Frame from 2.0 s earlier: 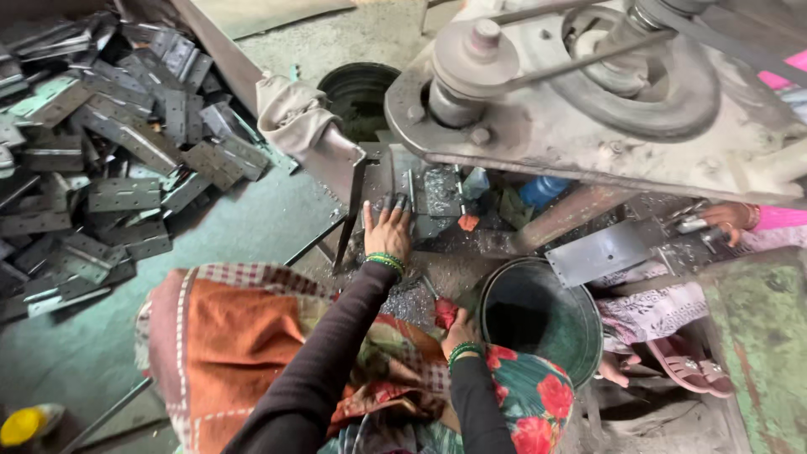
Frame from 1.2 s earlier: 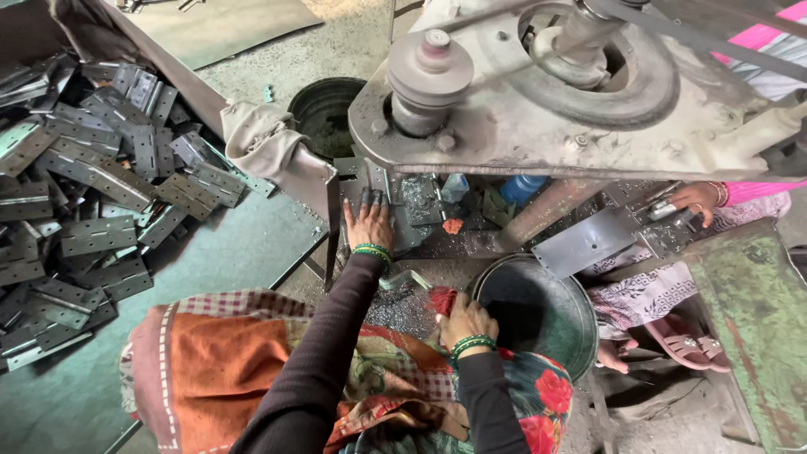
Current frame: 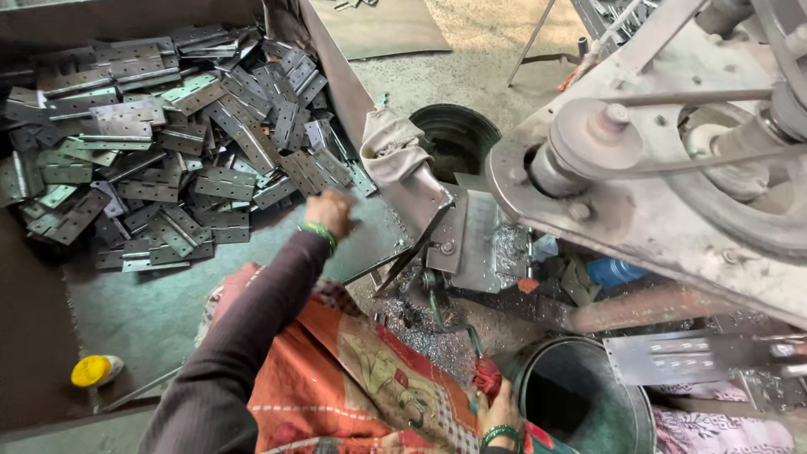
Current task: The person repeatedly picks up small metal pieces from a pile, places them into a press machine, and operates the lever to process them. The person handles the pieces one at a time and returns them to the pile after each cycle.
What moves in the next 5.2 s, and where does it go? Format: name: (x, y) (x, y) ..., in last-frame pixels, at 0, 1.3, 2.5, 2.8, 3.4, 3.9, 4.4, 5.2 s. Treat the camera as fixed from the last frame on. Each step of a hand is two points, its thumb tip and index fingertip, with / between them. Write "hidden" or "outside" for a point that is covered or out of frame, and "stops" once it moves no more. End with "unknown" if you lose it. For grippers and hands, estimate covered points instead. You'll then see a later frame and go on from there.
lever with red cloth-wrapped handle: (485, 373) (486, 365) (484, 367) (484, 364) (481, 364) (486, 364) (482, 367) (494, 352)
steel hinge: hidden hidden hidden (326, 232) (433, 244) (455, 255) (463, 246) (463, 237)
left hand: (357, 224)/(351, 206) (336, 218)/(337, 206) (325, 229)/(323, 222) (330, 243)/(330, 223) (417, 254)/(439, 240) (461, 285)/(465, 251) (473, 274)/(467, 246) (461, 261)/(468, 244)
right hand: (479, 393)/(502, 376) (478, 380)/(503, 365) (479, 384)/(499, 371) (478, 382)/(499, 366) (473, 381)/(497, 364) (474, 384)/(502, 371) (472, 386)/(500, 369) (488, 370)/(514, 363)

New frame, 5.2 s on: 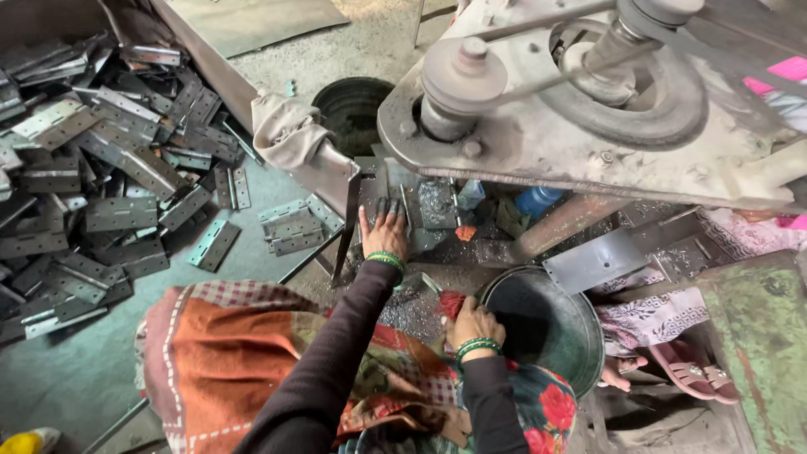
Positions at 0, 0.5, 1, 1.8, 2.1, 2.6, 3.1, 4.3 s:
lever with red cloth-wrapped handle: (450, 304) (449, 310) (445, 320) (446, 306) (442, 325) (443, 315) (436, 312) (446, 312)
steel hinge: (393, 206) (393, 198) (391, 192) (393, 182) (392, 185) (397, 245) (399, 209) (393, 214)
left hand: (397, 229)/(400, 211) (398, 220)/(400, 198) (394, 210)/(397, 194) (396, 202)/(398, 189) (398, 205)/(398, 184) (393, 264)/(400, 244) (419, 232)/(406, 214) (406, 243)/(399, 219)
right hand: (449, 322)/(471, 309) (446, 331)/(469, 315) (445, 341)/(463, 322) (454, 334)/(467, 314) (445, 344)/(457, 320) (443, 334)/(460, 311) (439, 339)/(455, 317) (445, 330)/(464, 312)

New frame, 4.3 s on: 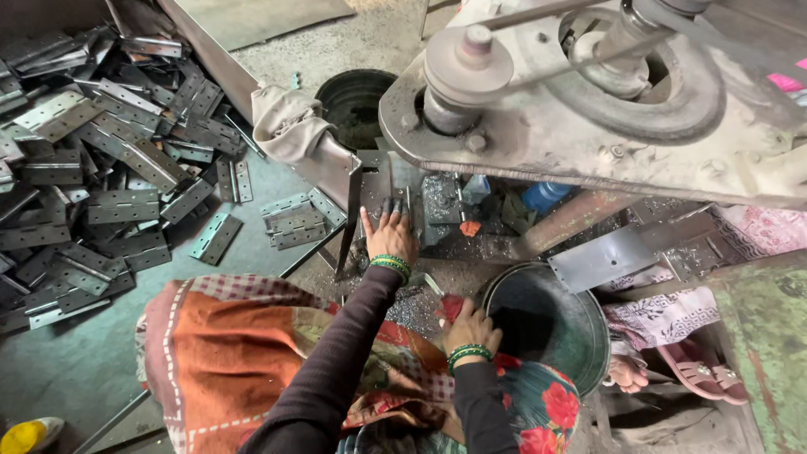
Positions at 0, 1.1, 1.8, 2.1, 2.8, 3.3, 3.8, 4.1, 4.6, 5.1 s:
steel hinge: (397, 208) (398, 201) (397, 186) (397, 184) (392, 172) (339, 225) hidden hidden hidden hidden
left hand: (410, 238)/(403, 214) (402, 230)/(403, 214) (396, 217)/(402, 195) (400, 220)/(403, 203) (399, 215)/(402, 193) (339, 235)/(346, 214) (291, 228)/(289, 207) (297, 229)/(289, 213) (316, 230)/(277, 205) (292, 235)/(284, 214)

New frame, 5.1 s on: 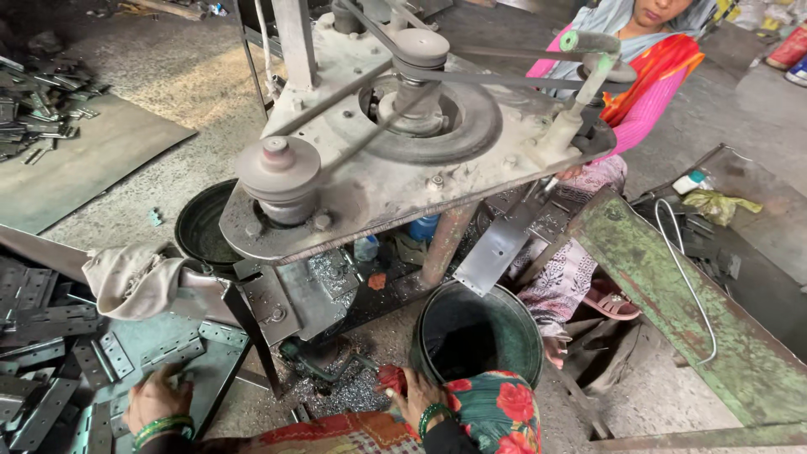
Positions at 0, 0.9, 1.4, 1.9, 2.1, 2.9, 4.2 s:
lever with red cloth-wrapped handle: (391, 378) (391, 372) (391, 370) (389, 373) (392, 371) (396, 376) (389, 361)
steel hinge: hidden (162, 396) (159, 395) (273, 317) (303, 321) (298, 297) (289, 284)
greenish steel hinge: (93, 429) (80, 433) stops
left hand: (194, 381)/(176, 364) (163, 398)/(131, 392) (168, 400)/(146, 391) (273, 343)/(280, 312) (342, 343)/(320, 306) (318, 321)/(308, 303) (304, 312)/(299, 292)

